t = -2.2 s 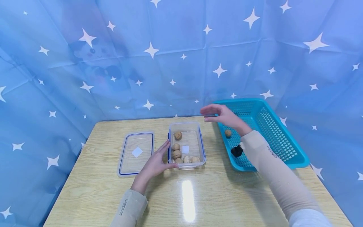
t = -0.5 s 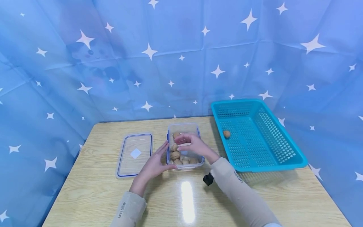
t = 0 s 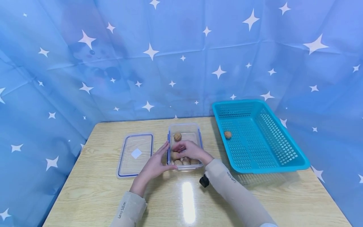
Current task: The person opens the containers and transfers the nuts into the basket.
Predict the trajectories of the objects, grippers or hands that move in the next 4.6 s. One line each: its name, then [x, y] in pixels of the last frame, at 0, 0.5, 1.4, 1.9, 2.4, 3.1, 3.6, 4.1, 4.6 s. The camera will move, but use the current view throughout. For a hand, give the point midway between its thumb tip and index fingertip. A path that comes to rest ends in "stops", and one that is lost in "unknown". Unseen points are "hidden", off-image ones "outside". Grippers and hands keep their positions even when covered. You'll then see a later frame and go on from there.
light brown walnut: [176, 155] [175, 156] [175, 153] [177, 149] [179, 143] [191, 130] [211, 119] [226, 117] [231, 123]
right hand: [178, 152] [178, 155] [178, 152] [179, 148] [183, 142] [194, 129] [215, 117] [230, 116] [235, 122]

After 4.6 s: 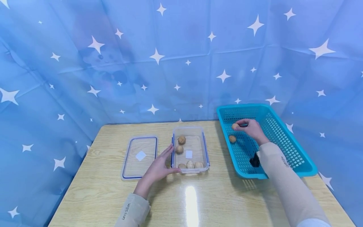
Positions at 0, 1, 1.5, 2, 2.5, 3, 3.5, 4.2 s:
light brown walnut: [235, 127] [236, 136] stops
right hand: [239, 126] [241, 132] [244, 125] [238, 117] [224, 112] [208, 119] [193, 131] [185, 143]

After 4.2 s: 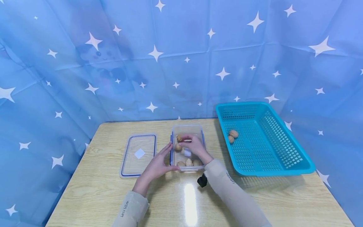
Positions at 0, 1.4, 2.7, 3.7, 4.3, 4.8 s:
light brown walnut: [178, 148] [178, 151] [186, 124] [232, 106] [237, 118] [237, 127]
right hand: [184, 141] [182, 150] [192, 125] [238, 106] [243, 119] [243, 127]

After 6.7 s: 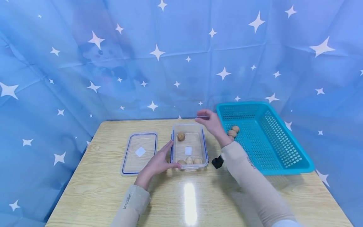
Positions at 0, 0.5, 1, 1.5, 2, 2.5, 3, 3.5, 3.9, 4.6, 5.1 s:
darker brown walnut: [181, 136] [181, 136] [178, 140] [177, 137] [179, 126] [204, 109] [234, 111] [241, 127] [239, 133] stops
right hand: [201, 116] [187, 129] [183, 138] [181, 138] [183, 125] [210, 109] [239, 110] [246, 127] [245, 133] [244, 125] [233, 117]

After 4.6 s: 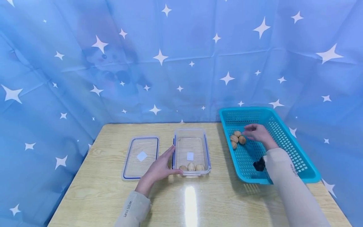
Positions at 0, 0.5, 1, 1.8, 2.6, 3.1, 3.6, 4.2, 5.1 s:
pale walnut: [183, 168] [183, 168] [183, 168] [183, 168] [182, 167] [181, 163] [184, 151] [205, 126] [241, 113]
right hand: [248, 130] [236, 123] [212, 129] [187, 152] [185, 168] [184, 162] [187, 149] [210, 124] [248, 110]

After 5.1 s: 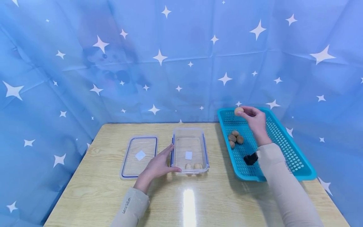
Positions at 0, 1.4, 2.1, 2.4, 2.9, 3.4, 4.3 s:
pale walnut: [239, 112] [245, 127] [242, 135] stops
right hand: [245, 109] [250, 125] [249, 133] [250, 131] [250, 126] [248, 122] [241, 115]

